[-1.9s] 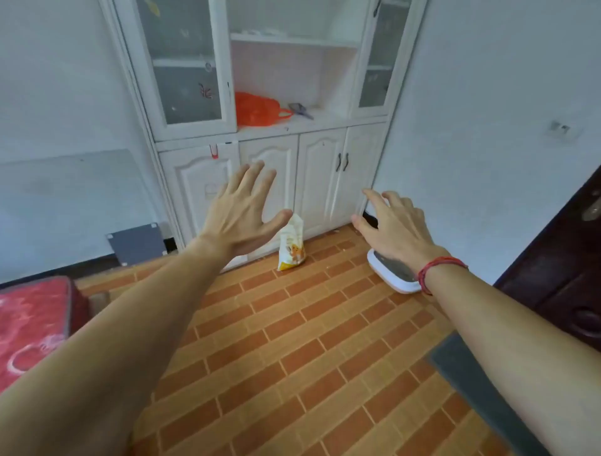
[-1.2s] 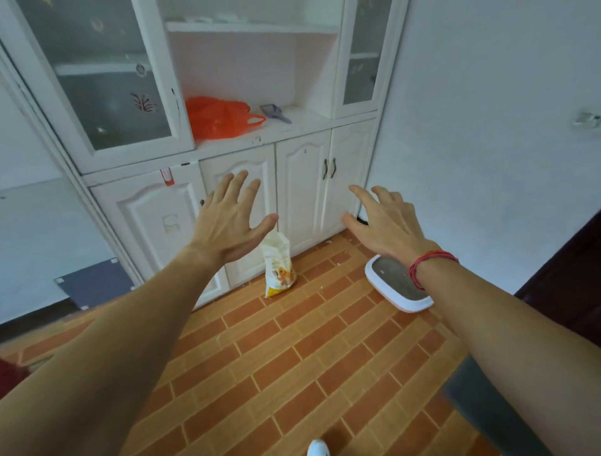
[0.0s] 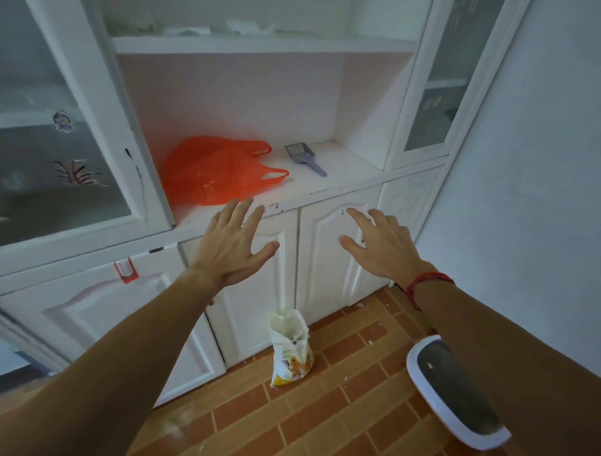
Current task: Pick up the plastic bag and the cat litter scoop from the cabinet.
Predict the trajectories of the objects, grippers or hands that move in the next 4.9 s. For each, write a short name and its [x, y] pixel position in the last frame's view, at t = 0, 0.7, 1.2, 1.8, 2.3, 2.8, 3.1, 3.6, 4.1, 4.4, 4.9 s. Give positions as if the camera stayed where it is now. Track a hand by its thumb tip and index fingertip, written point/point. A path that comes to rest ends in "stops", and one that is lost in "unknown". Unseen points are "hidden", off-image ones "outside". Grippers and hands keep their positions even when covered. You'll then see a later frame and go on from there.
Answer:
orange plastic bag: [218, 171] [218, 171] [218, 171] [218, 171] [217, 166] [216, 179] [219, 176] [224, 158] [254, 154] [290, 150] [349, 178]
gray-purple litter scoop: [304, 157] [304, 157] [304, 157] [304, 157] [303, 157] [303, 159] [302, 163] [310, 138] [335, 133] [373, 140] [463, 194]
left hand: [275, 241]/[257, 211] [279, 173]/[259, 158] [258, 156]/[234, 145] [257, 166]/[229, 137] [244, 181]/[219, 149] [232, 180]/[223, 176] [229, 173]/[223, 171] [237, 152]/[229, 151] [268, 148]/[261, 147] [304, 146]/[297, 145] [365, 181]/[359, 178]
right hand: [344, 235]/[352, 206] [323, 170]/[327, 152] [293, 152]/[293, 137] [298, 153]/[301, 139] [307, 160]/[317, 159] [311, 159]/[317, 162] [319, 163]/[321, 163] [328, 138]/[333, 142] [355, 136]/[359, 140] [392, 141]/[395, 147] [480, 204]/[484, 212]

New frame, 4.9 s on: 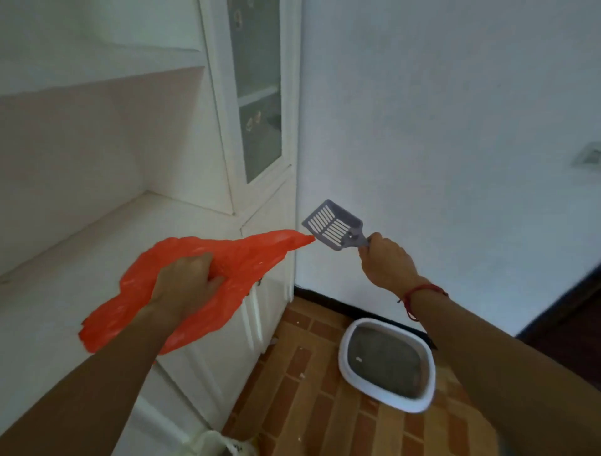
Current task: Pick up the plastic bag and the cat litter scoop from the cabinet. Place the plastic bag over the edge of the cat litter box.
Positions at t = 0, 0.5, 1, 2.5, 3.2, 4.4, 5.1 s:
orange plastic bag: [195, 284] [316, 307] [348, 321] [325, 305] [328, 335] [329, 352] [344, 359]
gray-purple litter scoop: [338, 228] [483, 291] [508, 307] [402, 274] [382, 310] [358, 324] [339, 324]
left hand: [222, 271]/[209, 269] [341, 297]/[331, 298] [365, 310]/[356, 310] [335, 303]/[333, 301] [335, 337]/[330, 333] [329, 348]/[322, 347] [349, 355]/[341, 343]
right hand: [366, 243]/[371, 248] [516, 319]/[524, 328] [538, 333]/[544, 342] [421, 286]/[424, 290] [395, 323]/[396, 326] [357, 336]/[361, 339] [340, 345]/[344, 346]

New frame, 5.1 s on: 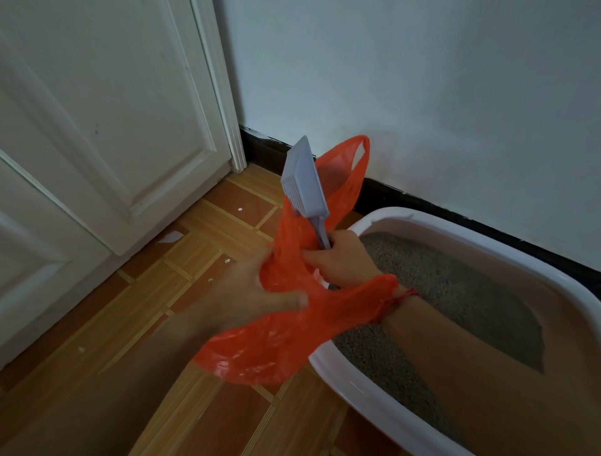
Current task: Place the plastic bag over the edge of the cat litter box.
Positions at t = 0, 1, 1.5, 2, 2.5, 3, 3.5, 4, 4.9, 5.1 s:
orange plastic bag: [296, 301] [269, 273] [260, 261] [258, 257] [264, 290] [278, 295] [265, 301] [268, 295] stops
gray-purple litter scoop: [306, 188] [330, 216] [335, 226] [339, 162] [296, 168] [311, 172] [310, 187] [322, 179] [324, 191] [326, 190]
left hand: [314, 290]/[300, 248] [224, 240]/[206, 210] [269, 309]/[275, 306] [258, 326]/[258, 329] [263, 380]/[270, 340] [283, 275]/[267, 251] [234, 235]/[231, 247] [220, 242]/[225, 259] [248, 336]/[249, 309] [272, 304]/[247, 314]
right hand: [302, 256]/[313, 261] [344, 259]/[353, 256] [341, 253]/[358, 254] [323, 199]/[344, 200] [326, 202]/[327, 207] [332, 205]/[334, 207] [328, 219]/[327, 218] [336, 215]/[338, 217] [339, 229]/[342, 236] [340, 225]/[340, 228]

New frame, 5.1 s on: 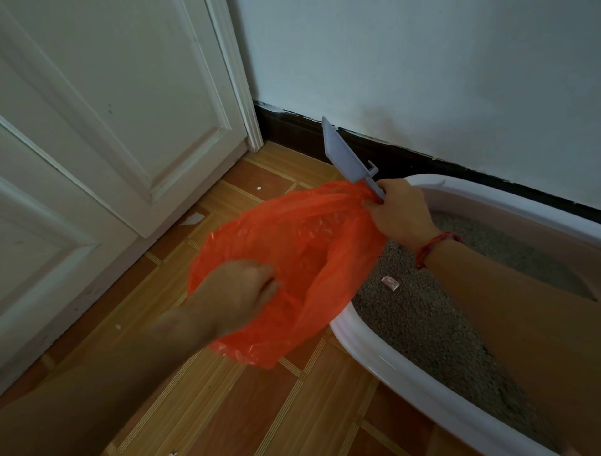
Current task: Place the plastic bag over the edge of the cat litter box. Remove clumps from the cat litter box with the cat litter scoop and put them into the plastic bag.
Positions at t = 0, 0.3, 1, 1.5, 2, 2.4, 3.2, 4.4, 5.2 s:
orange plastic bag: [289, 268] [305, 275] [300, 280] [295, 261] [289, 266] [284, 255] [288, 258] [286, 260] [281, 260]
gray-purple litter scoop: [347, 158] [350, 160] [345, 150] [374, 121] [353, 167] [384, 185] [481, 239] [417, 247] [451, 223]
left hand: [295, 278]/[270, 289] [306, 292]/[280, 315] [292, 244]/[272, 213] [246, 205]/[253, 219] [236, 212]/[242, 215] [237, 203]/[239, 204] [256, 202]/[256, 224] [255, 206]/[252, 230] [247, 203]/[243, 225]
right hand: [364, 195]/[364, 198] [370, 193]/[370, 196] [371, 185]/[366, 185] [350, 179]/[376, 179] [358, 230]/[364, 216] [398, 220]/[406, 225] [521, 239]/[531, 243] [441, 253]/[441, 263] [478, 238]/[470, 238]

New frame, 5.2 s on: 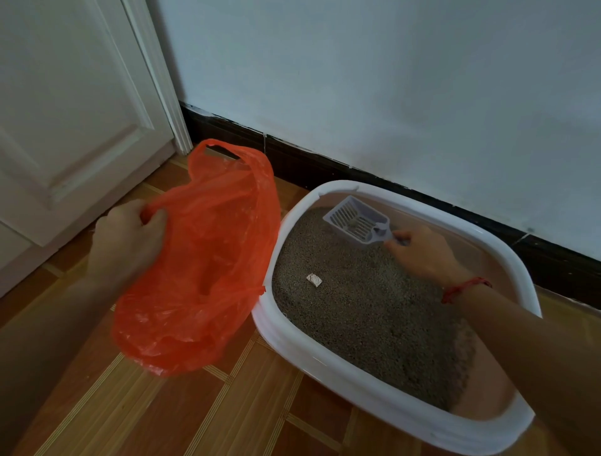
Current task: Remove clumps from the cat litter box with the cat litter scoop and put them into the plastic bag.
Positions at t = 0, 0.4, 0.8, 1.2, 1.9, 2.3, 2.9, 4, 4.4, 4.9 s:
orange plastic bag: [202, 261] [202, 261] [203, 262] [196, 265] [189, 272] [195, 269] [202, 269] stops
gray-purple litter scoop: [362, 223] [356, 228] [325, 211] [246, 205] [247, 199] [354, 225] [364, 279] [342, 253] [342, 244] [341, 233]
small white rectangular scrap: [314, 279] [314, 279] [314, 279] [314, 279] [314, 279] [314, 279] [314, 279] [338, 263] [338, 248] [337, 235]
left hand: [163, 203]/[159, 227] [163, 205]/[157, 230] [164, 207]/[161, 234] [155, 206]/[157, 228] [154, 213]/[157, 235] [165, 213]/[167, 234] [176, 215]/[175, 238] [179, 218]/[179, 240] [176, 217]/[177, 237] [172, 216]/[172, 238]
right hand: [382, 234]/[377, 236] [379, 238]/[375, 243] [353, 224]/[346, 224] [290, 206]/[290, 211] [291, 203]/[288, 195] [375, 231]/[382, 228] [384, 278]/[395, 275] [367, 265]/[365, 256] [369, 258]/[366, 249] [367, 248]/[364, 239]

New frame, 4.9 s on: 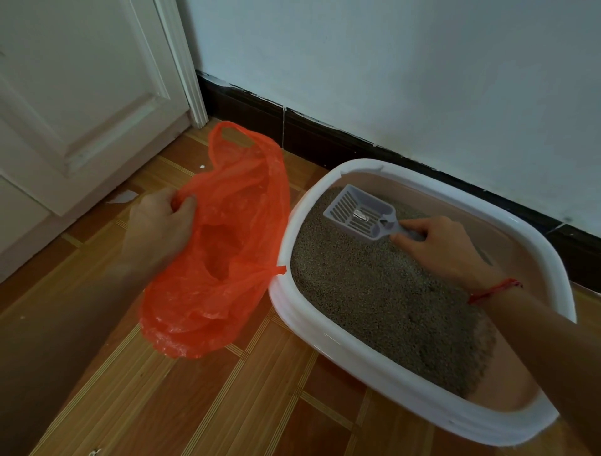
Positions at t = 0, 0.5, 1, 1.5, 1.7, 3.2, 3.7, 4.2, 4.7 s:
orange plastic bag: [221, 246] [217, 244] [201, 248] [205, 247] [204, 247] [228, 252] stops
gray-purple litter scoop: [364, 214] [307, 188] [227, 201] [234, 203] [234, 203] [345, 298] [339, 289] [350, 242] [356, 241]
small white rectangular scrap: [361, 216] [304, 186] [217, 208] hidden hidden [229, 272] stops
crumpled white clump: hidden hidden hidden hidden hidden hidden [326, 293] [344, 247] [347, 245]
left hand: [191, 188]/[191, 212] [185, 188]/[185, 214] [155, 194]/[160, 218] [164, 192]/[167, 218] [162, 192]/[164, 219] [212, 197]/[209, 221] [211, 198]/[209, 222] [206, 199]/[202, 222] [203, 197]/[201, 221]
right hand: [392, 231]/[388, 222] [345, 206]/[334, 200] [275, 201]/[274, 195] [283, 203]/[280, 197] [282, 202]/[279, 195] [365, 295]/[379, 295] [355, 301]/[361, 311] [376, 262]/[371, 256] [384, 259]/[378, 254]

